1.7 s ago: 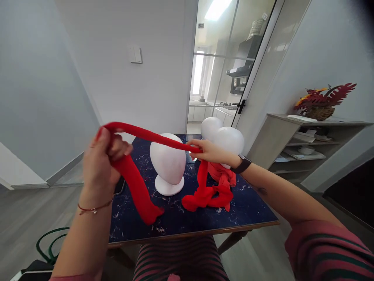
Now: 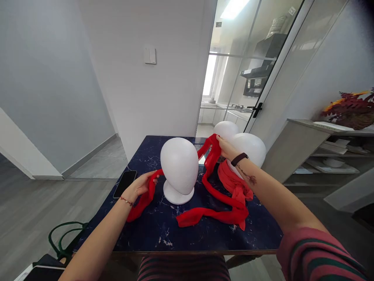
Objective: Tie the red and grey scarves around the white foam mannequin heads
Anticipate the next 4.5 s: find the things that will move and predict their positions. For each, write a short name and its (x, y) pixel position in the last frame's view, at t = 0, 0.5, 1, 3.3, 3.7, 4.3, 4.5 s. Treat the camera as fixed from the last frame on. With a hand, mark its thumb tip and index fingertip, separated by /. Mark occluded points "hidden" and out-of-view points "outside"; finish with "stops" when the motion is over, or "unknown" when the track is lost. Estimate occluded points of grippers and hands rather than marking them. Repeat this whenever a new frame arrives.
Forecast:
bright red scarf: (210, 148) (194, 204) (184, 209) (184, 197) stops
left hand: (158, 174)/(158, 174) (171, 209)/(168, 198) unknown
right hand: (212, 134)/(214, 139) (199, 197)/(200, 201) (183, 222)/(180, 224) (216, 176)/(218, 171) (229, 186)/(218, 186) (203, 206)/(199, 205) (198, 204)/(191, 216)

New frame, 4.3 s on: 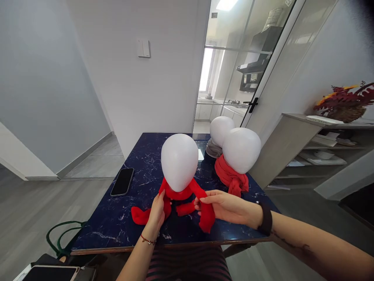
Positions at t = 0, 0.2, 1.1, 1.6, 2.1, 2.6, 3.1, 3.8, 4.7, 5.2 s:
bright red scarf: (182, 195) (182, 195) (183, 199) (179, 202) (176, 202) (174, 194) (174, 194) (178, 200) stops
left hand: (167, 188)/(169, 190) (168, 189)/(170, 192) (170, 201)/(160, 190) (173, 213)/(173, 196) (162, 194)/(163, 195) (162, 186)/(166, 190) (164, 205)/(165, 198) (178, 201)/(179, 199) (179, 197)/(182, 195) (176, 199)/(179, 199)
right hand: (200, 200)/(196, 199) (195, 198)/(189, 210) (189, 231)/(187, 234) (174, 202)/(174, 207) (190, 222)/(192, 223) (158, 111)/(165, 123) unknown

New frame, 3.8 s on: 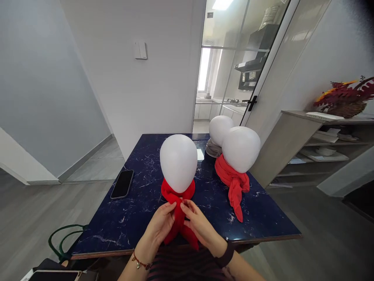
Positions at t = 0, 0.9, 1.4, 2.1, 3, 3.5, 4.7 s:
left hand: (178, 203)/(179, 200) (179, 198)/(181, 196) (176, 200)/(179, 200) (168, 193)/(170, 198) (186, 215)/(192, 209) (181, 208)/(175, 208) (181, 207)/(178, 208)
right hand: (181, 204)/(180, 203) (182, 215)/(179, 216) (183, 212)/(182, 216) (182, 196)/(178, 193) (185, 211)/(183, 200) (188, 198)/(184, 192) (189, 226)/(186, 216)

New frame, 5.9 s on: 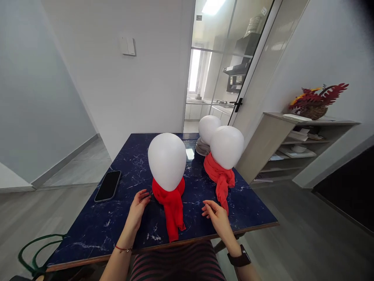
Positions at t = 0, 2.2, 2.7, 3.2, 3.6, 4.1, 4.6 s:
bright red scarf: (171, 201) (241, 215) (242, 218) stops
white foam mannequin head: (167, 162) (254, 179) stops
left hand: (150, 197)/(147, 190) (236, 212)/(228, 185) unknown
right hand: (206, 203)/(203, 203) (247, 202)/(245, 194) (248, 206)/(246, 194) (247, 206)/(244, 197) (245, 208)/(243, 195) (248, 207)/(244, 194) (249, 205)/(245, 194)

